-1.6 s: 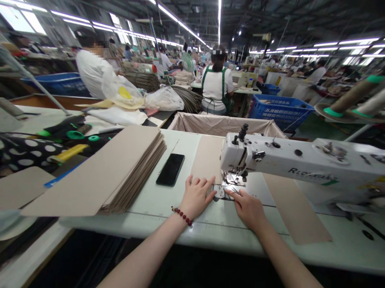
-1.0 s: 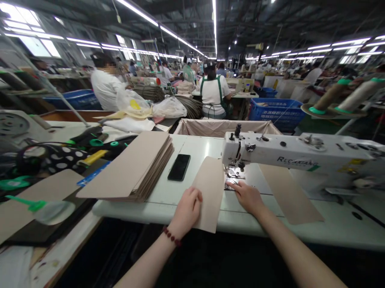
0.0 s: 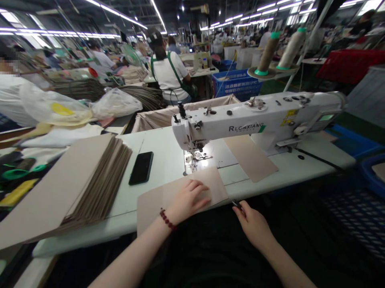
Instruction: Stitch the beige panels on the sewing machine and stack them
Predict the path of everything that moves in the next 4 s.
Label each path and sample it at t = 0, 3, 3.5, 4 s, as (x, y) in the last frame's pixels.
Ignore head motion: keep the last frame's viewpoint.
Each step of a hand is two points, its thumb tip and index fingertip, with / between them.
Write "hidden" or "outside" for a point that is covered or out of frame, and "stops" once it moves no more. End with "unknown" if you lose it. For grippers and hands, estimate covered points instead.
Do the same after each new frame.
beige panel: (179, 200) (54, 177) (57, 180) (57, 183)
beige panel: (250, 158) hidden hidden (180, 220)
left hand: (208, 199)/(209, 190) (34, 203)/(41, 186) (70, 207)/(62, 195) (183, 207)/(184, 187)

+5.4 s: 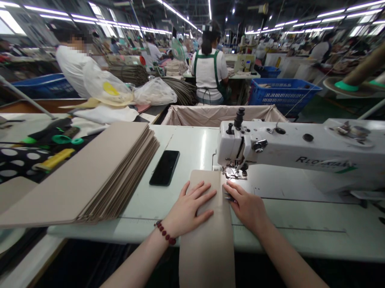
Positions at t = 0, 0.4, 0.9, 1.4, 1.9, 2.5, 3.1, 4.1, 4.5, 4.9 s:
beige panel: (206, 228) (206, 226) (205, 217) (205, 198) (206, 182) (207, 164) (207, 153) (207, 149) (207, 151) (190, 204)

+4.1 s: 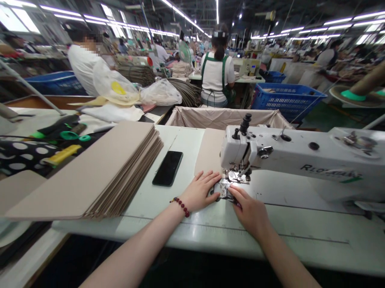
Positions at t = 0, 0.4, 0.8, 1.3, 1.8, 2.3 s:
beige panel: (211, 152) (211, 153) (192, 205) (189, 234) (192, 237) (196, 246)
small thread snips: (236, 203) (235, 201) (235, 200) (274, 232) (265, 278) (268, 273)
left hand: (220, 195)/(224, 176) (221, 196)/(221, 175) (209, 195)/(206, 184) (201, 241)/(217, 230) (253, 260)/(255, 262) (247, 269)/(244, 280)
right hand: (238, 202)/(229, 188) (237, 203)/(229, 189) (238, 204)/(229, 191) (266, 231)/(265, 225) (263, 282)/(261, 284) (265, 275)/(263, 281)

